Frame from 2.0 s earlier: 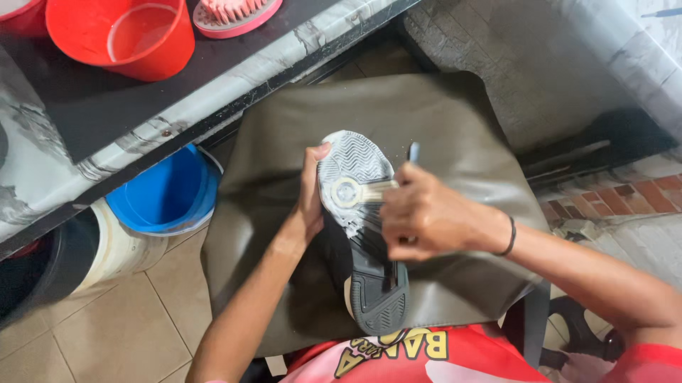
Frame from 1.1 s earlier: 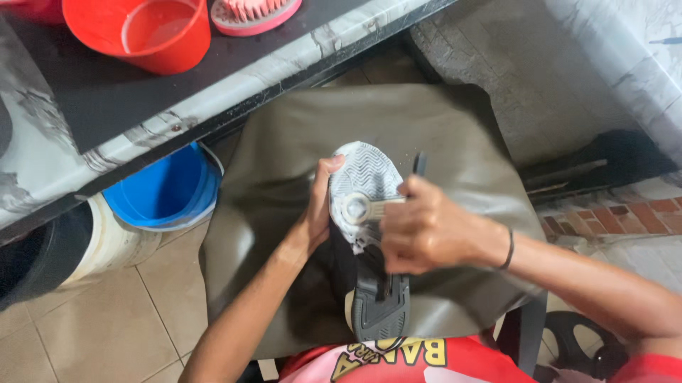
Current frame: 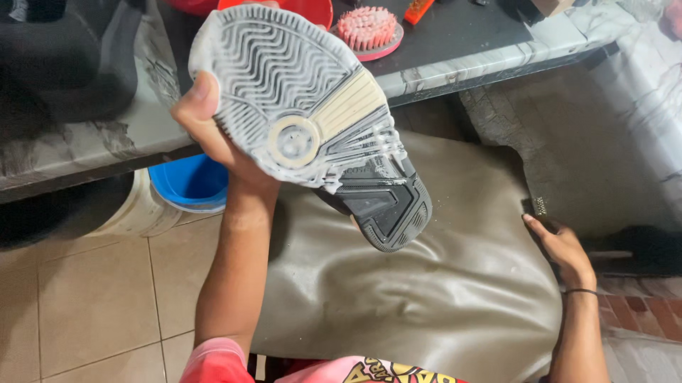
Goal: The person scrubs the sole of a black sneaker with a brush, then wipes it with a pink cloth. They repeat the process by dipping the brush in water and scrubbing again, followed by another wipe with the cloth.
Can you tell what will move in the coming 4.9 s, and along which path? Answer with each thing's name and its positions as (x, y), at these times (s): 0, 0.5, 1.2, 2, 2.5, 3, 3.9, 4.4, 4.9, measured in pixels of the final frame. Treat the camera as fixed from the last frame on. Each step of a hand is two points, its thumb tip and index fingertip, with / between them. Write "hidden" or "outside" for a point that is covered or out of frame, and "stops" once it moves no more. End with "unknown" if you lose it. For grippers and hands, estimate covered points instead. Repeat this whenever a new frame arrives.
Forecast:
black sneaker: (314, 133) (257, 121) (370, 236) (381, 243) (383, 243) (383, 243) (379, 236) (382, 244) (378, 244)
small black-handled wire brush: (543, 218) (615, 218) (540, 93) outside outside outside outside (298, 30) outside
olive leather sheet: (410, 261) (416, 257) (393, 245) stops
left hand: (202, 89)/(252, 16) (117, 88)/(153, 9) (318, 166)/(345, 169) (343, 182)/(371, 185) (343, 181)/(370, 184) (351, 181)/(378, 183) (355, 180)/(373, 184) (357, 185)/(384, 183) (351, 183)/(374, 183)
right hand: (526, 223)/(523, 227) (592, 214)/(605, 226) (551, 109)/(547, 80) outside outside unknown

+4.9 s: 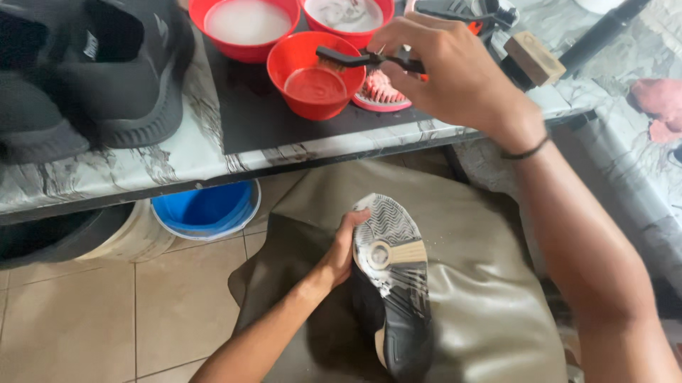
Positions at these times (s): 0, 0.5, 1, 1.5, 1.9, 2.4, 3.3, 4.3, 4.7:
black sneaker: (392, 279) (425, 257) (417, 294) (414, 297) (407, 301) (412, 307) (432, 220) (435, 213) (443, 223)
small black-handled wire brush: (371, 61) (521, 217) (481, 261) (473, 260) (457, 277) (465, 266) (537, 231) (478, 240) (501, 221)
left hand: (368, 219)/(388, 220) (408, 171)/(428, 184) (418, 218)/(434, 232) (410, 224)/(405, 233) (409, 226)/(403, 221) (423, 226)/(408, 225) (391, 188)/(410, 150) (408, 246)/(392, 175) (413, 262)/(391, 184)
right hand: (389, 76)/(383, 64) (528, 203)/(525, 225) (450, 254)/(484, 272) (447, 250)/(469, 272) (440, 269)/(460, 287) (440, 264)/(463, 279) (541, 207)/(555, 245) (488, 216)/(501, 243) (503, 210)/(514, 237)

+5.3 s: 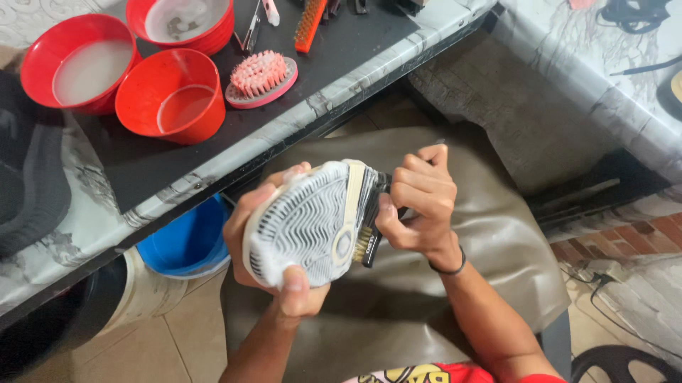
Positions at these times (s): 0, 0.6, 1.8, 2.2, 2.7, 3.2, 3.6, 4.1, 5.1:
black sneaker: (314, 218) (310, 219) (313, 214) (332, 230) (328, 222) (324, 195) (320, 197) (321, 197) (331, 198)
small black-handled wire brush: (394, 213) (415, 168) (403, 191) (393, 166) (394, 169) (397, 199) (404, 174) (406, 179) (424, 159)
left hand: (300, 274)/(266, 201) (280, 270)/(251, 204) (295, 272)/(262, 199) (340, 329)/(293, 246) (325, 271)/(286, 203) (298, 223)/(284, 153) (295, 221)/(282, 148) (281, 212)/(279, 145) (290, 194)/(299, 137)
right hand: (400, 178)/(421, 202) (407, 161)/(424, 185) (391, 172)/(413, 195) (392, 157)/(412, 181) (389, 153)/(410, 176) (384, 175)/(402, 202) (398, 160)/(410, 185) (398, 161)/(413, 186) (422, 133)/(441, 167)

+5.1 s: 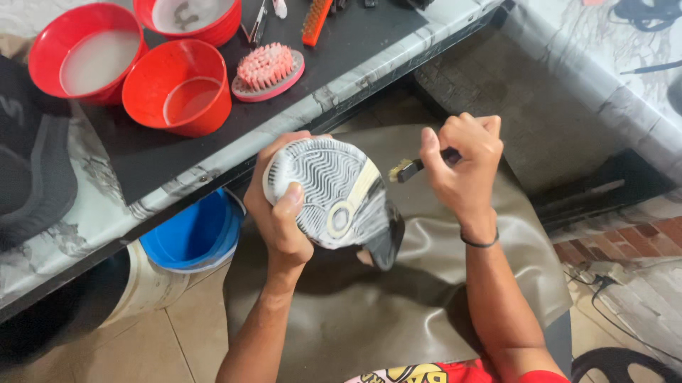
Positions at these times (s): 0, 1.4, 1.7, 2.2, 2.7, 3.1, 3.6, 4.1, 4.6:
black sneaker: (336, 198) (383, 273) (382, 307) (388, 289) (366, 277) (369, 269) (376, 283) (375, 282) (384, 281)
small black-handled wire brush: (428, 162) (370, 45) stops
pink cloth: hidden hidden (376, 244) (370, 245) (419, 279) (370, 187) (388, 181) (383, 256) (392, 200)
left hand: (296, 193)/(305, 137) (317, 197)/(405, 203) (321, 190)/(412, 194) (321, 189)/(389, 191) (312, 174)/(377, 200) (313, 179)/(371, 184) (327, 170)/(386, 165) (327, 156)/(396, 154) (353, 155)/(409, 172)

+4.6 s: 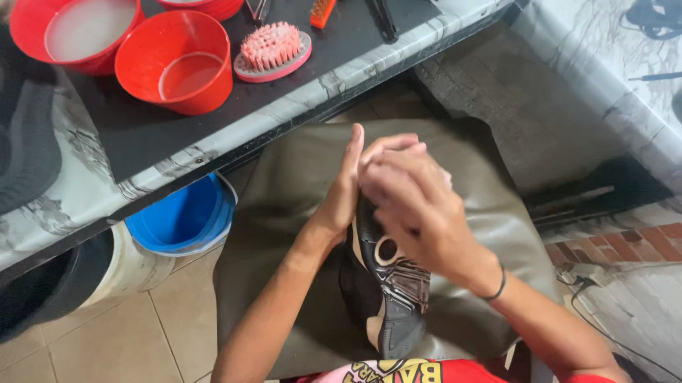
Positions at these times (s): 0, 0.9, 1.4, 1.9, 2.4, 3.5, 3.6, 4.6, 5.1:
black sneaker: (386, 268) (386, 270) (388, 277) (393, 279) (393, 266) (371, 271) (374, 268) (382, 285) (380, 298)
pink cloth: (400, 186) (410, 210) (409, 212) (417, 205) (434, 183) (426, 245) (423, 251) (407, 214) (435, 189)
left hand: (361, 137)/(417, 158) (380, 148)/(432, 154) (350, 147)/(438, 170) (366, 144)/(444, 179) (400, 177)/(418, 137) (378, 177)/(399, 135) (378, 165)/(399, 133) (371, 163)/(434, 160) (360, 177)/(428, 134)
right hand: (383, 212)/(371, 188) (381, 218)/(375, 209) (381, 231)/(373, 221) (383, 222)/(385, 210) (451, 176)/(428, 157) (418, 248)/(420, 240) (415, 246)/(417, 242) (386, 223)/(378, 222) (419, 205)/(430, 207)

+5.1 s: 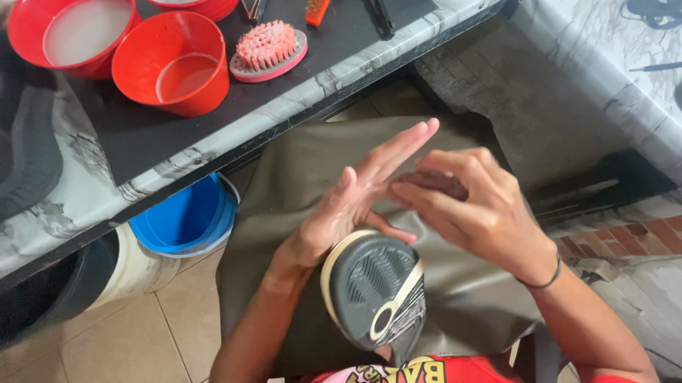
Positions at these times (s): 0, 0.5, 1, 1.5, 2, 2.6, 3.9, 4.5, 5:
black sneaker: (375, 296) (377, 290) (383, 278) (372, 254) (400, 276) (383, 238) (373, 235) (388, 230) (394, 231)
pink cloth: (432, 186) (400, 221) (396, 187) (484, 277) (429, 230) (514, 187) (385, 206) (434, 205) (465, 180)
left hand: (352, 175)/(422, 130) (384, 133)/(434, 123) (377, 138)/(425, 161) (349, 154)/(381, 158) (401, 173)/(433, 177) (354, 179)/(390, 155) (358, 196)/(373, 164) (361, 193)/(389, 168) (366, 194)/(394, 168)
right hand: (416, 202)/(427, 204) (381, 297)/(365, 269) (360, 273)/(379, 267) (506, 208)/(497, 247) (412, 264)/(397, 236) (505, 179)/(506, 178) (383, 200)/(381, 188) (421, 192)/(422, 186) (497, 145)/(482, 148)

